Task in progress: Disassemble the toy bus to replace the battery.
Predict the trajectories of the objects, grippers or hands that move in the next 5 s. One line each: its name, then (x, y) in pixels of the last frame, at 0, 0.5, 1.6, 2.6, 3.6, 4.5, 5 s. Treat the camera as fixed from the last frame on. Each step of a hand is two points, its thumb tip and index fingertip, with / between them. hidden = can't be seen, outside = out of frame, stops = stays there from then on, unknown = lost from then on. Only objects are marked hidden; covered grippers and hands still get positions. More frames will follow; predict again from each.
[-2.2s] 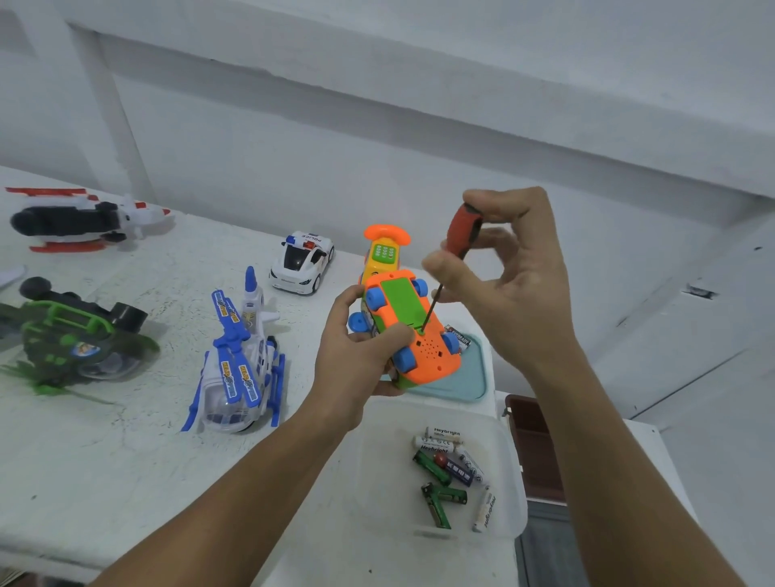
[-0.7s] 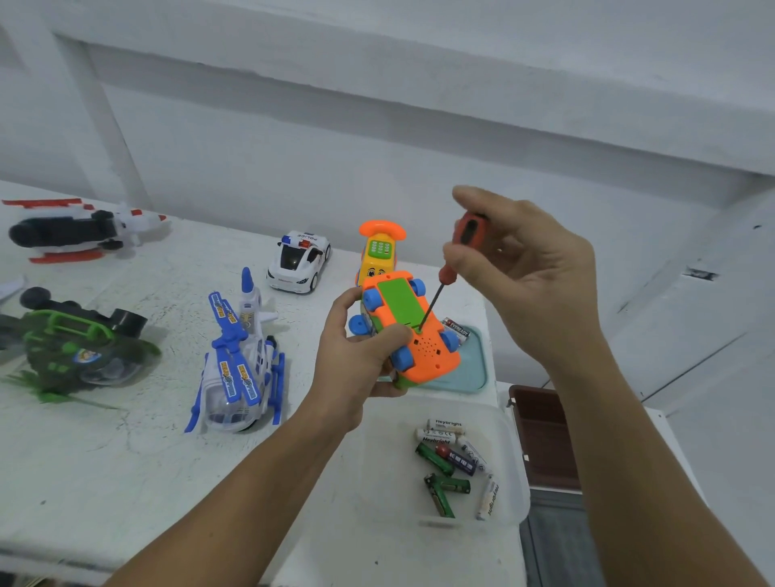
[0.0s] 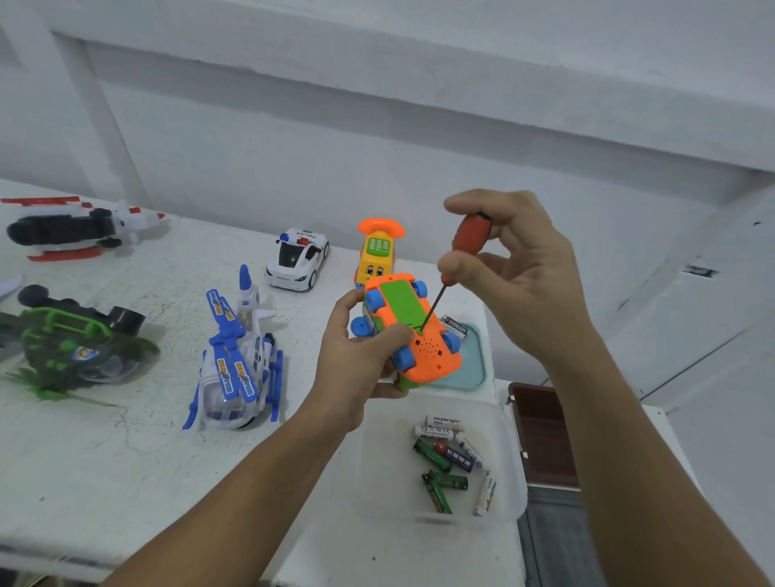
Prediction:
orange and green toy bus: (409, 330) (413, 332) (417, 322) (416, 315) (416, 309) stops
red-handled screwdriver: (457, 263) (457, 260) (468, 247) (493, 295) (511, 274) (495, 234) (469, 222)
green battery cover: (403, 304) (409, 306) (410, 295) (405, 288) (405, 282) stops
left hand: (407, 331)/(377, 290) (414, 331)/(383, 291) (414, 318)/(386, 282) (408, 302)/(398, 293) (413, 302)/(387, 276) (416, 303)/(383, 257) (413, 305)/(380, 260)
right hand: (443, 249)/(450, 202) (446, 244)/(455, 189) (444, 266)/(474, 177) (452, 292)/(510, 259) (477, 280)/(552, 235) (464, 255)/(515, 172) (462, 216)/(494, 158)

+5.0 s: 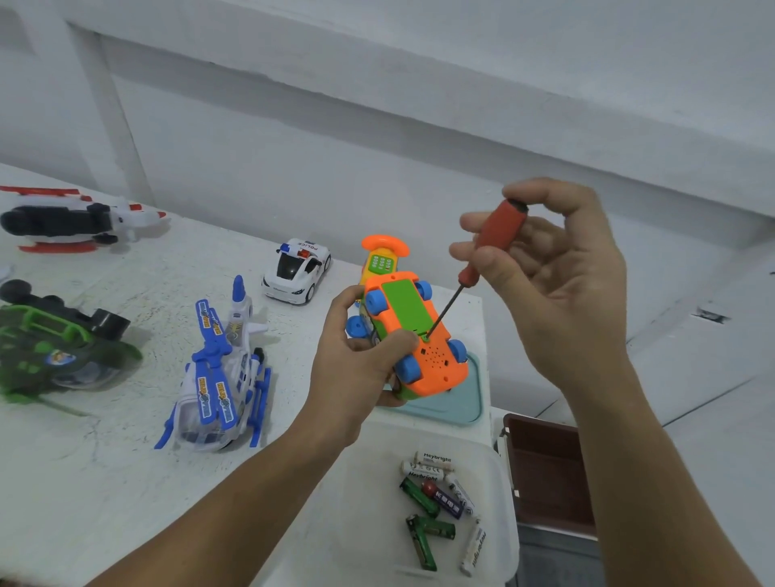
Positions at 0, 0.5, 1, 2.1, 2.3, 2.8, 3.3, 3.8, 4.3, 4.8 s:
red-handled screwdriver: (480, 261) (470, 264) (470, 262) (490, 260) (505, 267) (522, 306) (518, 328) (515, 298) (456, 316) (454, 324)
left hand: (411, 336)/(381, 285) (414, 339)/(382, 291) (419, 338)/(388, 289) (419, 333)/(391, 292) (416, 331)/(391, 296) (415, 329)/(397, 303) (412, 315)/(400, 297) (418, 327)/(394, 287) (416, 339)/(381, 286) (415, 348)/(380, 288)
right hand: (472, 254)/(513, 197) (500, 238)/(490, 198) (505, 235)/(489, 180) (451, 289)/(514, 201) (468, 298)/(533, 213) (484, 315)/(564, 264) (486, 308)/(550, 304) (492, 289)/(532, 247) (426, 318)/(433, 272) (429, 323)/(428, 283)

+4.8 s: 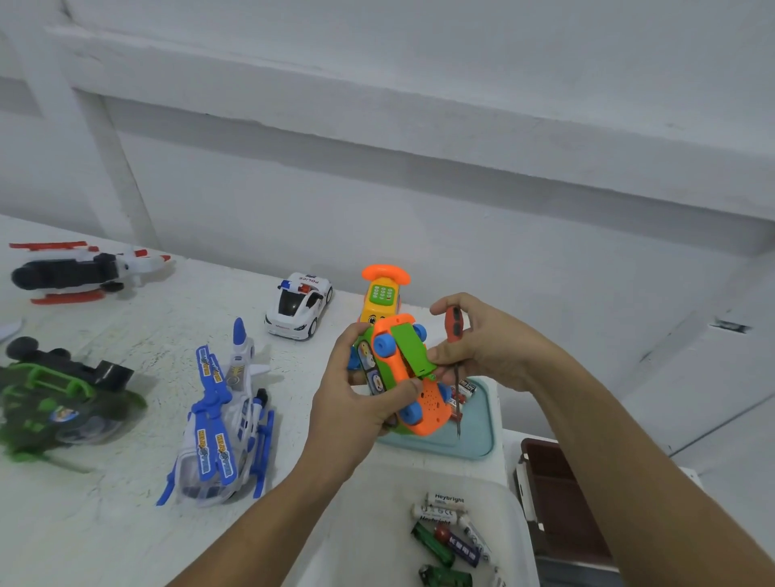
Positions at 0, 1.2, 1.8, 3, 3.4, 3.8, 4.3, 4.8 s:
orange and green toy bus: (402, 375) (410, 446) (392, 499) (379, 501) (390, 487) (393, 487) (393, 504) (377, 477)
red-handled screwdriver: (457, 357) (486, 343) (501, 379) (531, 484) (501, 498) outside outside (538, 460)
green battery cover: (413, 350) (448, 361) stops
green battery: hidden (408, 402) (408, 439) hidden outside stops
red battery: hidden (393, 408) (391, 444) hidden (394, 427) (393, 426) (414, 503) (483, 576)
left hand: (417, 387)/(378, 325) (411, 469)/(382, 377) (383, 527)/(370, 406) (387, 518)/(380, 406) (381, 508)/(374, 399) (380, 500)/(374, 409) (392, 520)/(382, 410) (371, 491)/(359, 394)
right hand: (431, 358)/(428, 316) (469, 339)/(470, 308) (486, 349)/(512, 346) (501, 452)/(521, 441) (521, 479)/(530, 451) (494, 574)/(523, 553) outside (528, 437)/(540, 434)

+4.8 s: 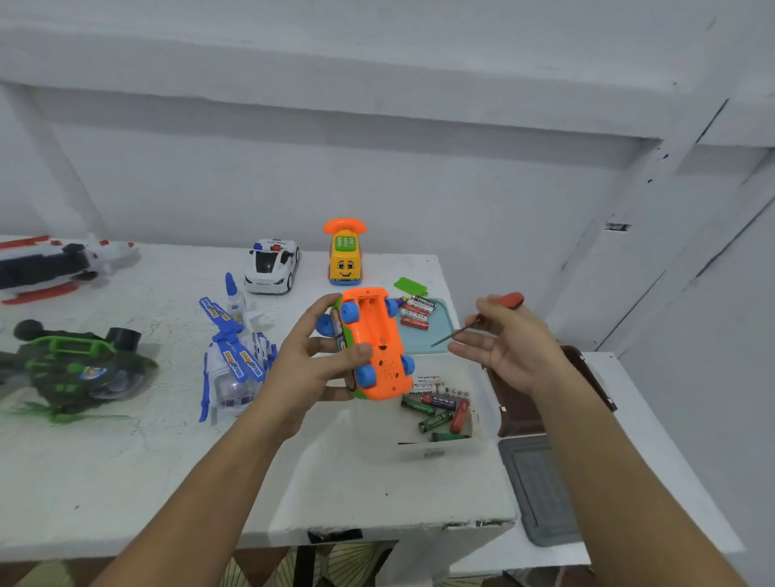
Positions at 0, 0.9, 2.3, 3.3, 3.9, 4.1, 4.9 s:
orange and green toy bus: (373, 344) (359, 299) (365, 303) (379, 276) (366, 282) (368, 284) (376, 285)
red-handled screwdriver: (482, 317) (414, 275) (404, 274) stops
black and white battery: (423, 303) (423, 303) (432, 276) (373, 259) (350, 269) (352, 271) (366, 271)
white and red battery: (418, 309) (418, 309) (418, 309) (418, 309) (418, 309) (414, 305) (378, 261)
left hand: (372, 348)/(348, 294) (360, 299)/(321, 274) (359, 310)/(326, 271) (378, 285)/(354, 247) (360, 284)/(334, 257) (362, 286)/(338, 258) (376, 287)/(347, 256)
right hand: (474, 304)/(481, 302) (410, 265)/(407, 262) (433, 267)/(430, 258) (392, 271)/(373, 265) (434, 291)/(417, 295) (428, 297)/(404, 296) (379, 264)/(374, 249)

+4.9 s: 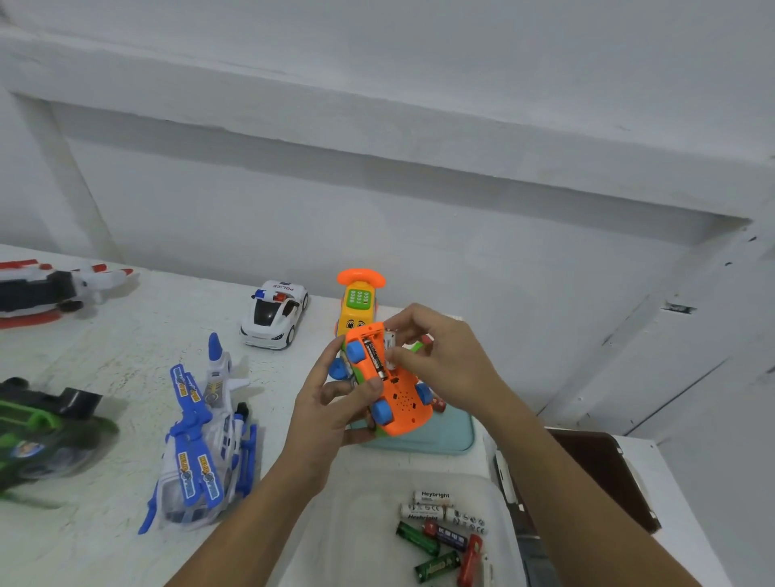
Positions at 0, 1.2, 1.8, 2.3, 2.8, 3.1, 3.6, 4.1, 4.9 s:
orange and green toy bus: (384, 379) (364, 373) (370, 375) (371, 375) (375, 378) (374, 379) (378, 379) (381, 380) (390, 380)
green battery cover: (419, 346) (422, 356) (405, 360) (405, 332) (382, 356) stops
black and white battery: (374, 357) (351, 357) (358, 360) (360, 361) (366, 363) hidden hidden hidden hidden
white and red battery: (390, 346) (362, 351) (368, 353) (369, 354) hidden hidden hidden hidden hidden
left hand: (382, 386)/(354, 333) (359, 382)/(334, 339) (365, 383)/(342, 341) (368, 387)/(340, 341) (376, 397)/(342, 340) (376, 399)/(341, 341) (379, 397)/(346, 343) (382, 395)/(348, 344) (383, 377)/(357, 343)
right hand: (391, 351)/(386, 332) (437, 346)/(426, 345) (426, 356)/(410, 356) (420, 338)/(411, 326) (391, 360)/(387, 344) (387, 363)/(386, 347) (387, 363)/(386, 349) (387, 363)/(388, 349) (387, 360)/(400, 359)

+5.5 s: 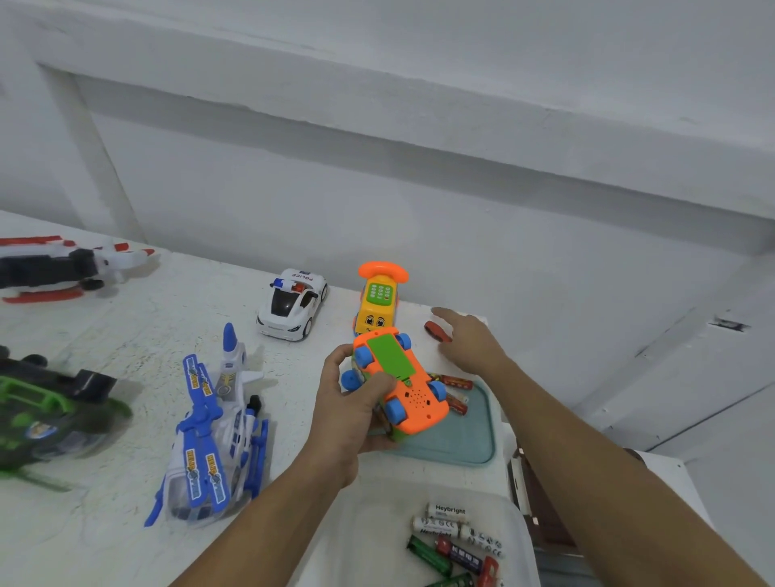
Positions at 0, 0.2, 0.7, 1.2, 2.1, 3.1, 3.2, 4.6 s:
orange and green toy bus: (398, 381) (396, 378) (402, 379) (404, 377) (406, 378) (408, 383) (408, 384) (406, 399)
red-handled screwdriver: (441, 335) (441, 331) (461, 319) (465, 342) (485, 363) hidden hidden hidden
right hand: (448, 341)/(435, 310) (455, 333)/(432, 310) (456, 280)/(481, 243) (462, 292)/(481, 261) (457, 286)/(494, 230) (467, 261)/(481, 261) (486, 263)/(477, 251) (441, 301)/(456, 271)

